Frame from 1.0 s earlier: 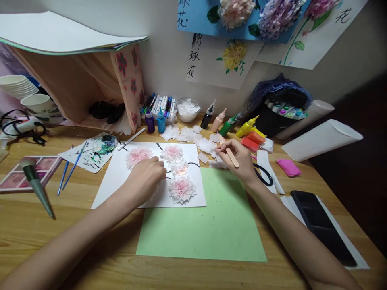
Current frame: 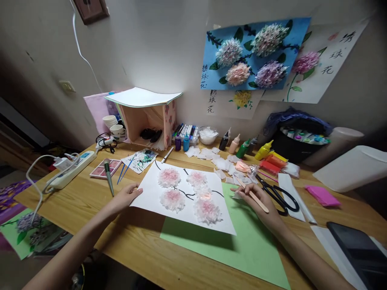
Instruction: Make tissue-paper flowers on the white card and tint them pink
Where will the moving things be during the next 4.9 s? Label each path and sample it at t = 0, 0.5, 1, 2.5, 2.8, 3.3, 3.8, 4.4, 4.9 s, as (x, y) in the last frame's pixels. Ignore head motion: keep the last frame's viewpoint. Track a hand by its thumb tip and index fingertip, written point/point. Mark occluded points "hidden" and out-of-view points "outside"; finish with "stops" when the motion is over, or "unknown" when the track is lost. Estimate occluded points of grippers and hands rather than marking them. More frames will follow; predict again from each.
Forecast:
white card with tissue flowers: (183, 193) (180, 188) (182, 185) (181, 181) stops
wooden craft stick: (254, 197) (252, 197) (230, 193) (215, 191) (216, 191) (215, 191) (214, 192) (216, 195) (218, 201)
small white tissue piece: (237, 194) (235, 195) (217, 191) (202, 192) (203, 194) (204, 195) (204, 196) (202, 193) (201, 191)
left hand: (148, 188)/(145, 192) (151, 169)/(148, 173) (156, 158)/(153, 156) (199, 190)/(200, 190) (202, 195)/(199, 196) (203, 197)/(202, 190) (203, 198)/(201, 197) (198, 191)/(196, 192) (200, 189)/(197, 191)
right hand: (242, 192)/(247, 194) (239, 192)/(244, 193) (220, 189)/(224, 191) (203, 196)/(210, 192) (204, 197)/(211, 192) (206, 197)/(211, 193) (207, 198)/(210, 193) (207, 190)/(208, 190) (215, 195)/(210, 207)

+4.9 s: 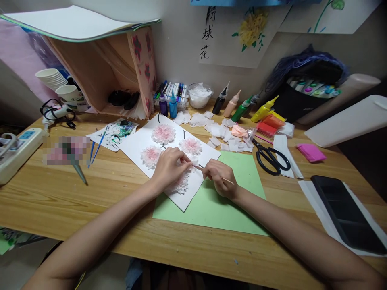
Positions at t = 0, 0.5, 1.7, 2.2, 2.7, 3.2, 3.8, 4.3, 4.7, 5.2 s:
wooden craft stick: (215, 175) (211, 165) (214, 162) (216, 161) (211, 161) (218, 145) (229, 138) (206, 161) (217, 168) (210, 169)
small white tissue piece: (193, 164) (186, 159) hidden hidden hidden hidden hidden hidden hidden hidden
small white tissue piece: hidden hidden hidden hidden hidden hidden (217, 139) (189, 162) (188, 161) (186, 161)
left hand: (192, 162)/(188, 164) (176, 158)/(176, 163) (169, 155)/(171, 159) (167, 154)/(172, 159) (169, 155)/(172, 159) (169, 155)/(173, 158) (164, 155)/(173, 157) (165, 156)/(172, 158) stops
right hand: (212, 169)/(205, 181) (209, 157)/(204, 171) (212, 151)/(209, 171) (214, 150)/(211, 169) (207, 152)/(205, 170) (217, 129)/(211, 152) (220, 138)/(223, 138) (195, 162)/(197, 161) (220, 160)/(212, 175) (206, 165)/(205, 177)

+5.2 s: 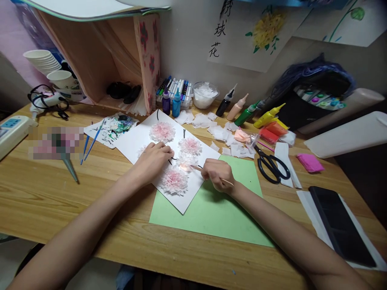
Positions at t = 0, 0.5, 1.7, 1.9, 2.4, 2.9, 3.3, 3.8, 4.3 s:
wooden craft stick: (213, 176) (214, 161) (217, 158) (239, 153) (241, 156) (206, 164) (212, 176) (210, 169) (213, 180)
small white tissue piece: hidden hidden hidden (223, 150) (223, 150) (187, 164) (186, 165) (188, 166) (189, 164)
left hand: (167, 156)/(173, 159) (167, 156)/(173, 159) (166, 157)/(173, 160) (164, 157)/(173, 160) (162, 158)/(173, 159) (186, 159)/(183, 160) (173, 145)/(172, 149) (188, 165)/(185, 168) (187, 161)/(185, 163)
right hand: (211, 171)/(208, 183) (213, 146)/(207, 169) (214, 142)/(210, 167) (226, 149)/(226, 153) (228, 149)/(231, 150) (189, 162)/(195, 160) (211, 171)/(202, 185) (209, 160)/(200, 174) (212, 174)/(204, 186)

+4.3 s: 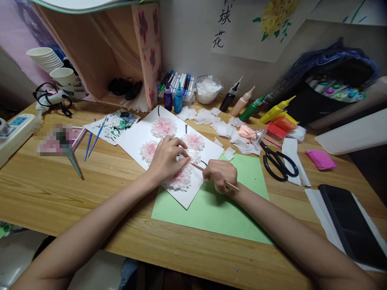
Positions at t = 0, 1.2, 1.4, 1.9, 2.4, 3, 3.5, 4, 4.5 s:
wooden craft stick: (215, 176) (205, 143) (211, 154) (209, 171) (208, 172) (206, 143) (244, 143) (240, 142) (240, 142)
small white tissue piece: hidden hidden hidden hidden hidden hidden (231, 147) (229, 143) (218, 147)
left hand: (189, 158)/(187, 160) (168, 154)/(177, 157) (168, 154)/(178, 158) (168, 154)/(177, 158) (169, 154)/(177, 158) (168, 154)/(177, 158) (169, 153)/(176, 156) (169, 153)/(175, 156) (173, 152)/(176, 153)
right hand: (214, 171)/(206, 182) (201, 127)/(197, 150) (209, 139)/(203, 161) (206, 165)/(202, 179) (204, 166)/(201, 178) (201, 130)/(201, 153) (235, 138)/(231, 142) (231, 139)/(230, 140) (224, 144)/(229, 141)

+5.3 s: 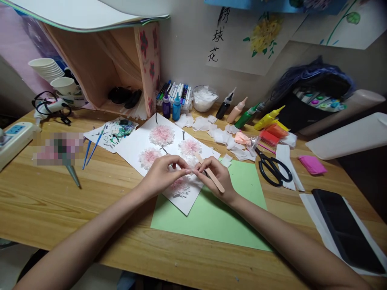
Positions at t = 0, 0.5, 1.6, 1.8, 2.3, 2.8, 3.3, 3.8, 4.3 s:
wooden craft stick: (211, 174) (218, 178) (211, 172) (208, 178) (205, 174) (205, 160) (211, 175) (207, 170) (200, 168)
small white tissue piece: (192, 170) (190, 164) (187, 162) (187, 166) (184, 163) hidden hidden hidden hidden
left hand: (191, 170)/(188, 172) (178, 155)/(178, 157) (184, 160)/(182, 162) (185, 161)/(182, 162) (173, 154)/(177, 155) stops
right hand: (195, 172)/(201, 172) (221, 170)/(205, 184) (210, 165)/(200, 176) (207, 174)/(198, 184) (198, 168)/(195, 180) (200, 148)/(197, 168) (209, 164)/(204, 182) (204, 159)/(198, 178) (197, 160)/(195, 177)

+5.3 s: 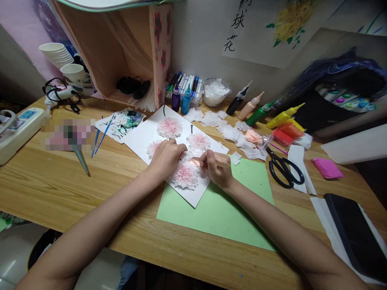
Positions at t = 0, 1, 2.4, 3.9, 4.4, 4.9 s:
wooden craft stick: (210, 161) (254, 160) (250, 154) (242, 157) (232, 163) (237, 169)
small white tissue piece: hidden hidden (239, 144) (223, 159) (211, 165) (209, 165)
left hand: (180, 153)/(184, 154) (185, 146)/(187, 146) (194, 151)/(193, 156) (209, 167)/(205, 164) (206, 161)/(204, 164) (204, 162)/(200, 163)
right hand: (207, 151)/(201, 169) (240, 157)/(242, 155) (241, 154)/(242, 154) (231, 159)/(232, 156) (219, 163)/(224, 161) (233, 159)/(222, 174)

